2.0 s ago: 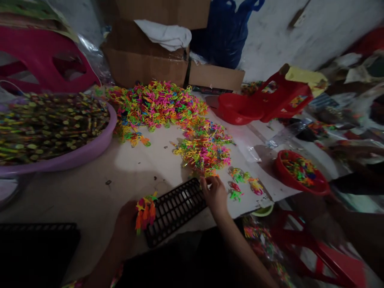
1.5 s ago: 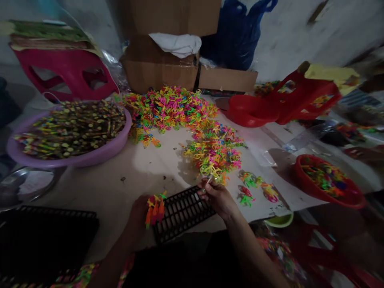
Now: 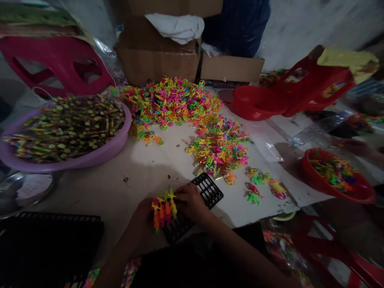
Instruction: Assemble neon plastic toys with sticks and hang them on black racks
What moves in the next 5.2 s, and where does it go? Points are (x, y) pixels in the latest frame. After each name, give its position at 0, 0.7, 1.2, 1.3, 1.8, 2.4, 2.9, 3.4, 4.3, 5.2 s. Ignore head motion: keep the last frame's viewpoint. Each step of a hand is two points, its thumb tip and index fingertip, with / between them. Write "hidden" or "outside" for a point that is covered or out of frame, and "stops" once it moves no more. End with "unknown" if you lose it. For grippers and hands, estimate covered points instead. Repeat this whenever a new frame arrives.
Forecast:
black slotted rack: (189, 206) (193, 209) (195, 204) (196, 203) (198, 205) (204, 214) (197, 206) (191, 208) (201, 204) (197, 206)
green toy on stick: hidden (194, 178) (177, 199) (177, 199) hidden hidden hidden hidden hidden hidden
pink toy on stick: hidden hidden hidden hidden hidden (194, 183) (188, 189) (181, 197) (183, 194) hidden
yellow and blue toy: hidden hidden hidden hidden hidden hidden hidden hidden (198, 155) (190, 184)
left hand: (156, 210)/(162, 206) (172, 210)/(178, 199) (173, 208)/(177, 194) (174, 209)/(178, 195) (174, 203)/(180, 194) (187, 201)/(183, 195) (169, 203)/(172, 190) (149, 219)/(152, 202) (184, 194)/(184, 190) (181, 199)/(187, 190)
right hand: (178, 196)/(176, 195) (187, 191)/(188, 190) (177, 195)/(172, 196) (177, 194)/(174, 195) (209, 167)/(206, 167) (208, 202)/(201, 201) (184, 192)/(182, 196) (186, 187)/(182, 187) (196, 163)/(196, 164) (187, 190)/(186, 192)

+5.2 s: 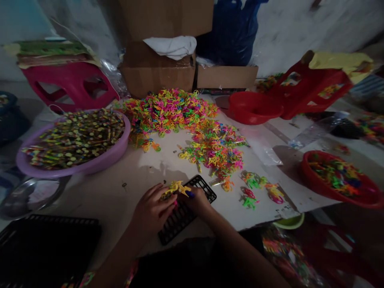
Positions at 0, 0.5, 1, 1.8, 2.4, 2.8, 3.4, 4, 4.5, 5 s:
black slotted rack: (185, 210) (183, 205) (184, 204) (188, 207) (188, 205) (188, 207) (194, 208) (192, 213) (192, 213) (185, 206)
green and yellow toy: hidden hidden (200, 162) (193, 179) (179, 193) (182, 198) (184, 193) (184, 194) (184, 194) hidden
pink and yellow toy: hidden hidden hidden hidden hidden hidden hidden (206, 158) (199, 177) (181, 188)
left hand: (171, 204)/(178, 196) (169, 202)/(173, 188) (175, 205)/(180, 192) (171, 206)/(178, 194) (171, 204)/(177, 193) (177, 203)/(184, 189) (178, 187)/(183, 180) (177, 180)/(177, 169) (190, 169)/(191, 159) (178, 199)/(185, 186)
right hand: (180, 196)/(179, 198) (179, 193)/(177, 195) (195, 168)/(197, 169) (182, 187)/(185, 184) (180, 194)/(174, 192) (211, 162)/(213, 158) (205, 164)/(209, 169) (213, 166)/(210, 165) (193, 189)/(189, 187) (180, 191)/(181, 192)

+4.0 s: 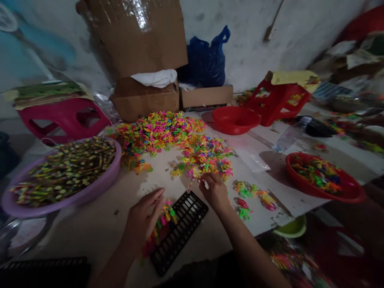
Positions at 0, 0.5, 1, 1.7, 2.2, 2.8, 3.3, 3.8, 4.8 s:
black slotted rack: (178, 231) (178, 231) (177, 227) (180, 225) (175, 227) (174, 224) (174, 229) (175, 228) (183, 223)
pink and yellow toy: (194, 174) (186, 195) (174, 207) (180, 207) (178, 206) (174, 205) (174, 207) hidden hidden
yellow and green toy: (178, 170) (178, 170) (178, 170) (178, 170) (191, 191) (194, 179) (184, 194) (176, 203) hidden
orange toy on stick: (221, 198) (221, 198) (221, 198) (221, 198) (221, 198) (221, 198) (221, 198) (221, 198) (201, 190)
left hand: (165, 200)/(166, 189) (175, 188)/(177, 178) (170, 220)/(176, 205) (142, 257)/(145, 245) (145, 241)/(148, 240) (143, 244)/(147, 239) (135, 250)/(143, 245) (139, 246)/(146, 240) (179, 216)/(185, 202)
right hand: (202, 180)/(199, 179) (180, 208)/(177, 205) (173, 211)/(175, 212) (176, 168)/(173, 171) (185, 195)/(181, 196) (188, 189)/(186, 187) (180, 199)/(176, 201) (178, 205)/(177, 205) (201, 194)/(204, 197)

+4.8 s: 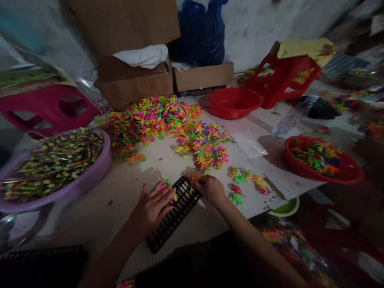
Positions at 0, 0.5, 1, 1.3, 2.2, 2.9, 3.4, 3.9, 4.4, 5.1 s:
black slotted rack: (172, 213) (169, 218) (169, 226) stops
orange toy on stick: (194, 178) (194, 175) (177, 193) (172, 198) (174, 197) hidden hidden hidden hidden hidden
orange and green toy: hidden hidden hidden hidden hidden (199, 168) (180, 184) (180, 186) (175, 194) hidden
lime green toy on stick: hidden hidden hidden hidden hidden hidden (179, 170) (179, 170) (176, 176) (183, 181)
left hand: (169, 205)/(175, 191) (166, 209)/(175, 195) (166, 214)/(173, 199) (165, 215)/(173, 198) (163, 213)/(171, 201) (169, 212)/(176, 197) (169, 215)/(175, 196) (165, 214)/(172, 196) (168, 211)/(175, 199) (173, 212)/(176, 194)
right hand: (193, 182)/(197, 185) (194, 183)/(197, 186) (172, 194)/(171, 196) (172, 194)/(170, 194) (171, 196)/(172, 194) (199, 178)/(198, 176) (176, 193)/(177, 192) (171, 191)/(174, 194) (180, 183)/(178, 184) (176, 189)/(178, 189)

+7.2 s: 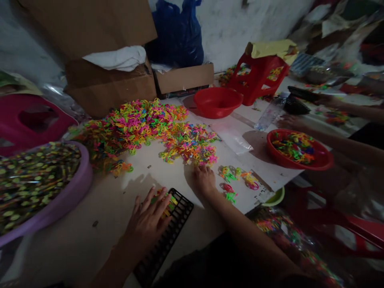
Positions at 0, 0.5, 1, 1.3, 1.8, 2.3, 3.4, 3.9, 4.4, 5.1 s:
black slotted rack: (163, 236) (164, 234) (165, 232) (165, 232) (165, 233) (164, 234) (166, 232) (161, 229) (155, 196) (156, 195)
pink and green toy: hidden (176, 176) (176, 169) (178, 184) (171, 195) hidden hidden hidden hidden hidden
pink and lime toy: hidden hidden hidden hidden hidden (181, 163) (177, 191) (173, 190) hidden hidden
left hand: (168, 214)/(171, 194) (170, 219)/(170, 194) (170, 217)/(171, 194) (168, 216)/(170, 195) (170, 219)/(171, 193) (170, 212)/(174, 191) (170, 214)/(173, 192) (172, 275)/(179, 250) (167, 228)/(165, 210) (143, 238)/(142, 223)
right hand: (195, 173)/(195, 169) (186, 173)/(186, 177) (175, 178)/(177, 182) (172, 192)/(174, 192) (174, 187)/(172, 190) (183, 171)/(184, 172) (174, 192)/(174, 195) (189, 170)/(186, 168) unknown

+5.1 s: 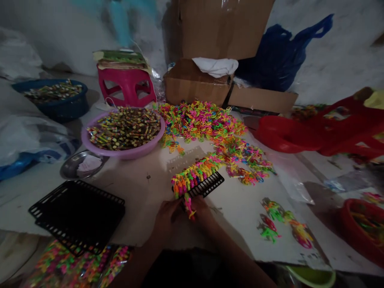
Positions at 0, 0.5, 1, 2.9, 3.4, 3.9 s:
black slotted rack: (201, 184) (202, 185) (201, 191) (199, 194) (202, 189) (198, 192)
magenta and yellow toy: (190, 207) (188, 207) (206, 214) (182, 212) (184, 214) (181, 217)
orange and yellow toy: hidden hidden hidden (233, 174) (197, 211) (186, 215)
left hand: (179, 211)/(183, 199) (182, 210)/(186, 202) (179, 214)/(184, 205) (181, 213)/(181, 213) (182, 214)/(185, 210) (179, 216)/(181, 212)
right hand: (186, 208)/(185, 211) (188, 209)/(184, 210) (194, 212)/(192, 212) (230, 177)/(229, 180) (190, 209)/(189, 215) (198, 204)/(196, 202)

